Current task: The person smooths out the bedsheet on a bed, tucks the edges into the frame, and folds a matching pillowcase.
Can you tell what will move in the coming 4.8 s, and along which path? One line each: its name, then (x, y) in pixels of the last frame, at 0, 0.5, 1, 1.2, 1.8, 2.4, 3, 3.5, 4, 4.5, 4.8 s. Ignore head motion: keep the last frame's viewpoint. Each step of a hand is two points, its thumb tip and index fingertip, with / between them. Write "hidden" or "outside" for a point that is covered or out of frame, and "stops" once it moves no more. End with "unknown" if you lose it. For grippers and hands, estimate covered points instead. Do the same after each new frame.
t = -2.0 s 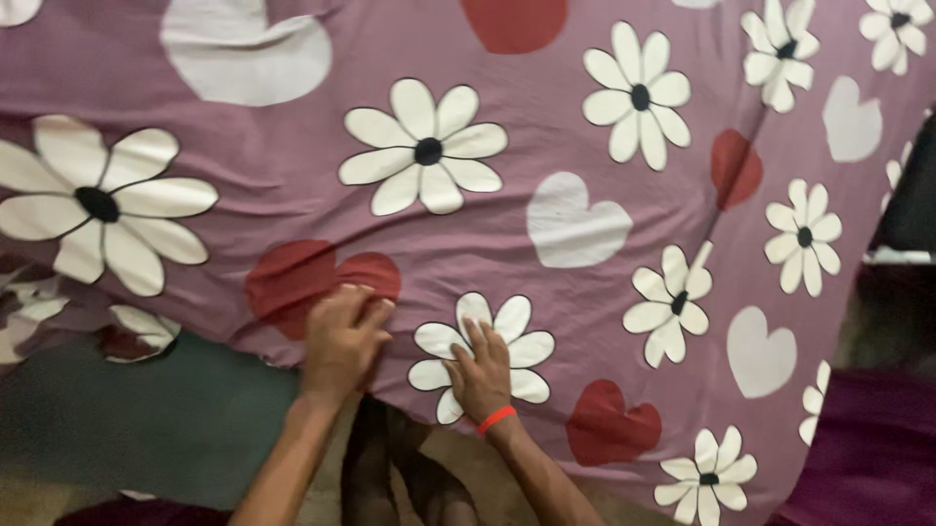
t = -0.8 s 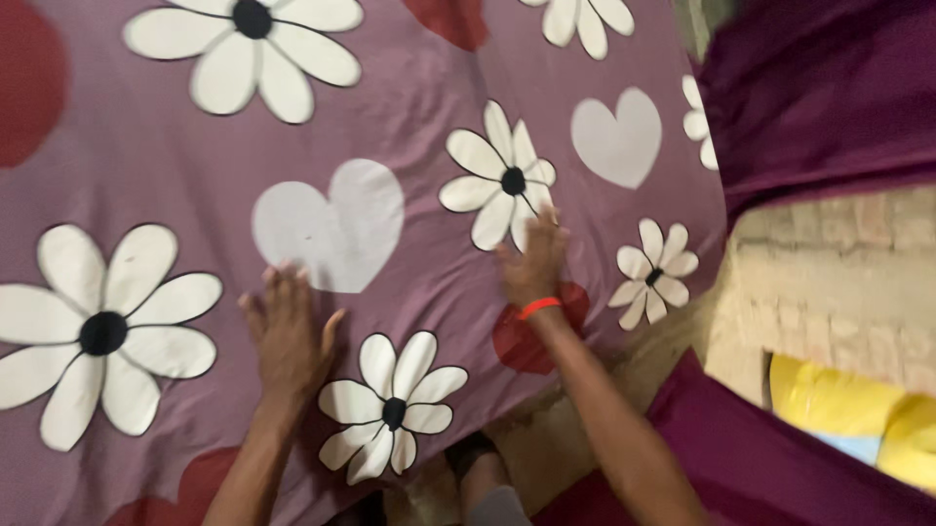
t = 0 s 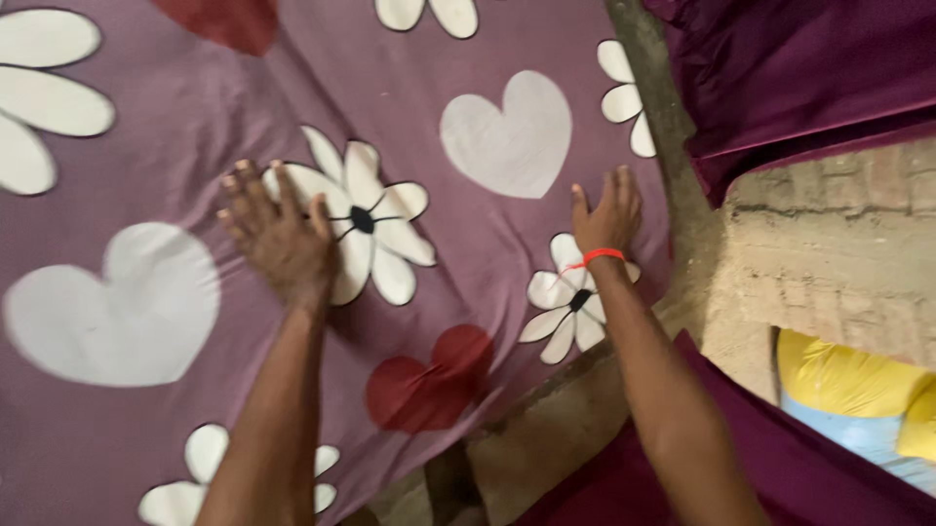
mauve floral bedsheet: (314, 234) (336, 211) (281, 157) (266, 129) (211, 65) (222, 10) outside outside (224, 25) (223, 22) (250, 17)
left hand: (323, 195)/(277, 159) (320, 197)/(275, 165) (320, 199)/(275, 164) (318, 200)/(274, 163) (266, 139)/(222, 114) (221, 19)/outside (216, 12)/outside (217, 12)/outside (221, 16)/outside (219, 16)/outside (222, 20)/outside
right hand: (575, 192)/(601, 179) (617, 174)/(625, 173) (478, 45)/outside (487, 33)/outside (509, 9)/outside outside outside outside outside outside outside

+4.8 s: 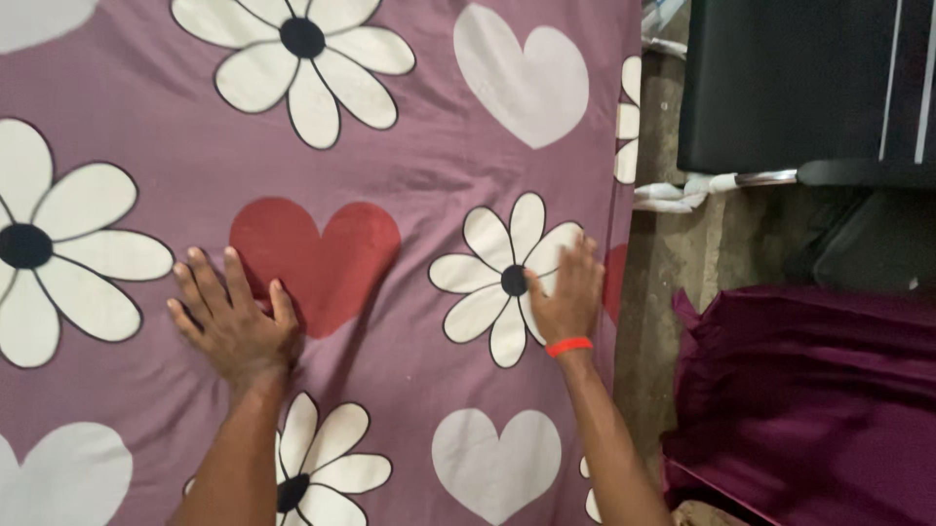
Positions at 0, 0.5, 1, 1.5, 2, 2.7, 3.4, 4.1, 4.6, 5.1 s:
mauve floral bedsheet: (314, 263) (356, 366) (372, 438) (418, 491) (428, 492) outside outside outside outside outside
left hand: (280, 286)/(227, 250) (279, 288)/(224, 250) (439, 457)/(407, 416) outside outside outside outside outside outside outside
right hand: (534, 270)/(570, 246) (607, 315)/(606, 315) (576, 433)/(577, 424) (592, 462)/(584, 460) outside outside/(512, 519) (83, 459)/(117, 410) (72, 459)/(108, 408) outside/(45, 417) outside

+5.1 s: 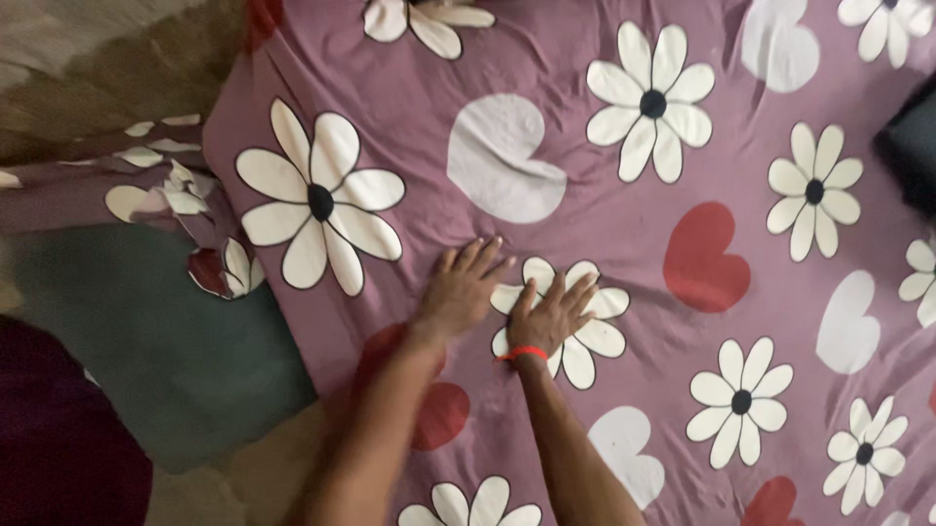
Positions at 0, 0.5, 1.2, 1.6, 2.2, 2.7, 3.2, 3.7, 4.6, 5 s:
mauve floral bedsheet: (600, 256) (587, 227) (540, 224) (568, 205) stops
floral pillowcase with pale hearts: (216, 251) (216, 251) (216, 251) (216, 251) (216, 251) (68, 181) (544, 484) outside outside outside
floral pillowcase with red patch: (110, 178) (110, 178) (110, 178) (110, 178) (112, 197) (97, 148) (431, 342) outside outside outside
left hand: (497, 292)/(509, 254) (391, 164)/(369, 100) (382, 225)/(341, 158) (248, 237)/(205, 194) (190, 217)/(191, 205) (49, 220)/(43, 209) outside outside outside outside
right hand: (534, 281)/(562, 270) (534, 283)/(561, 274) (420, 260)/(457, 242) (320, 243)/(372, 218) (328, 243)/(378, 218) (330, 254)/(382, 223) (503, 431)/(486, 392) outside outside outside

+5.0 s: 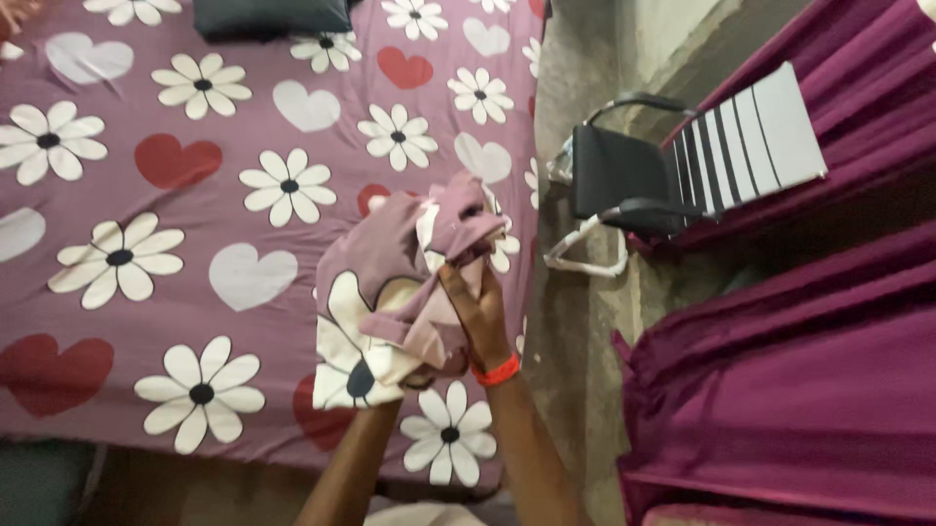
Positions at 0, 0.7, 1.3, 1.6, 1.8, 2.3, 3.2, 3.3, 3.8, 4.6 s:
floral pillowcase with pale hearts: (453, 263) (548, 220) (516, 213) (521, 177) (518, 148) (516, 62) outside outside (394, 93) (407, 128)
floral pillowcase with red patch: (366, 307) (506, 273) (493, 249) (483, 190) (484, 159) (496, 90) (399, 12) (380, 11) (352, 99) (376, 135)
grey-green pillow: (271, 16) (271, 16) (271, 16) (271, 16) (271, 16) (271, 16) (271, 16) (271, 16) (271, 16) outside
left hand: (428, 316)/(434, 300) (557, 279)/(547, 269) (541, 228)/(528, 226) (525, 171)/(509, 175) (526, 139)/(509, 145) (517, 52)/(496, 68) outside outside (389, 63)/(357, 70) (443, 94)/(407, 110)
right hand: (445, 277)/(447, 251) (608, 214)/(592, 229) (552, 188)/(546, 193) (554, 130)/(546, 131) (552, 96)/(543, 100) outside/(530, 7) outside outside (392, 14)/(385, 19) (325, 15)/(329, 25)

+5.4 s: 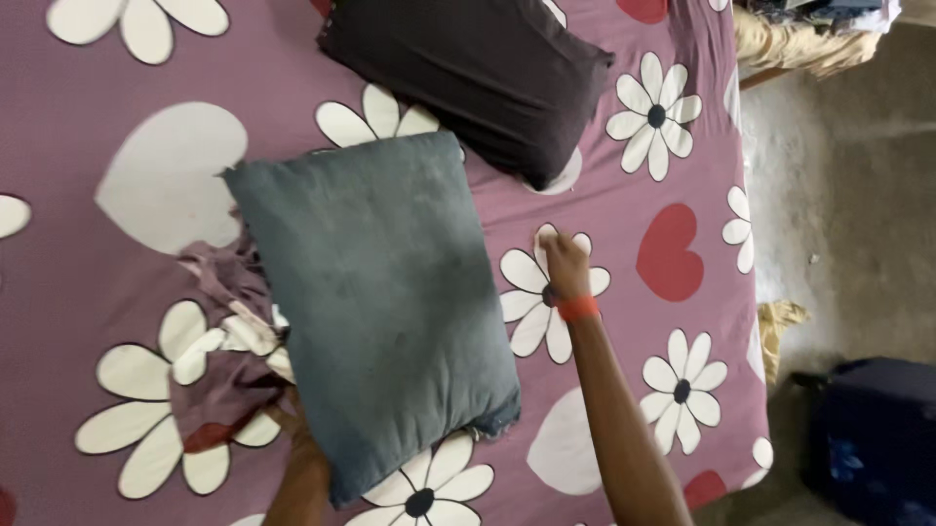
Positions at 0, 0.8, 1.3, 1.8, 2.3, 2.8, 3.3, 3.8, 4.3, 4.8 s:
floral pillowcase with pale hearts: (303, 496) (303, 496) (303, 496) (303, 496) (303, 496) (303, 496) (303, 496) (303, 496) (301, 479) outside
floral pillowcase with red patch: (231, 343) (231, 343) (231, 343) (231, 343) (231, 343) (231, 343) (240, 373) outside outside outside
grey-green pillow: (380, 300) (380, 300) (389, 293) (399, 302) (391, 335) (398, 334) (405, 321) (408, 304) (401, 295) (374, 436)
dark brown pillow: (468, 73) (559, 199) (555, 254) stops
left hand: (358, 426)/(323, 362) (352, 414)/(325, 362) (347, 393)/(324, 346) (331, 432)/(314, 394) outside/(284, 520) outside/(277, 524) (244, 424)/(240, 402) outside (312, 517)/(312, 493) outside
right hand: (543, 228)/(536, 245) (649, 356)/(641, 367) (379, 436)/(365, 463) (387, 452)/(386, 475) (396, 498)/(399, 510) (368, 525)/(379, 525) (364, 514)/(374, 509) (359, 511)/(372, 500) (361, 514)/(373, 509) outside

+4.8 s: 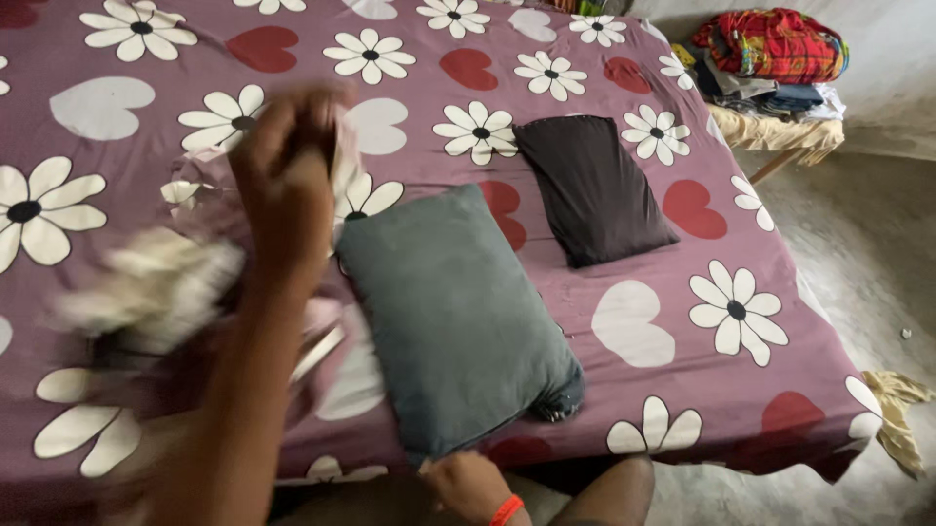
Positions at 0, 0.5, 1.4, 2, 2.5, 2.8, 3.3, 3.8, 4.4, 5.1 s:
floral pillowcase with pale hearts: (219, 307) (261, 342) (327, 221) (433, 225) (436, 276) (429, 298) (435, 301) (438, 300) (439, 291) (430, 278)
grey-green pillow: (456, 321) (561, 360) stops
left hand: (333, 131)/(352, 131) (428, 249)/(456, 194) (210, 65)/(176, 27) outside (353, 158)/(350, 125) (407, 310)/(386, 275) (402, 408)/(366, 384) (460, 459)/(412, 392) (395, 419)/(392, 392) (330, 327)/(342, 293)
right hand: (425, 458)/(445, 478) (401, 262)/(406, 237) (599, 231)/(606, 230) (654, 14)/(670, 2) (466, 152)/(477, 122) (455, 292)/(468, 262) (497, 374)/(515, 347) (517, 399)/(540, 379) (534, 397)/(550, 369) (560, 293)/(564, 267)

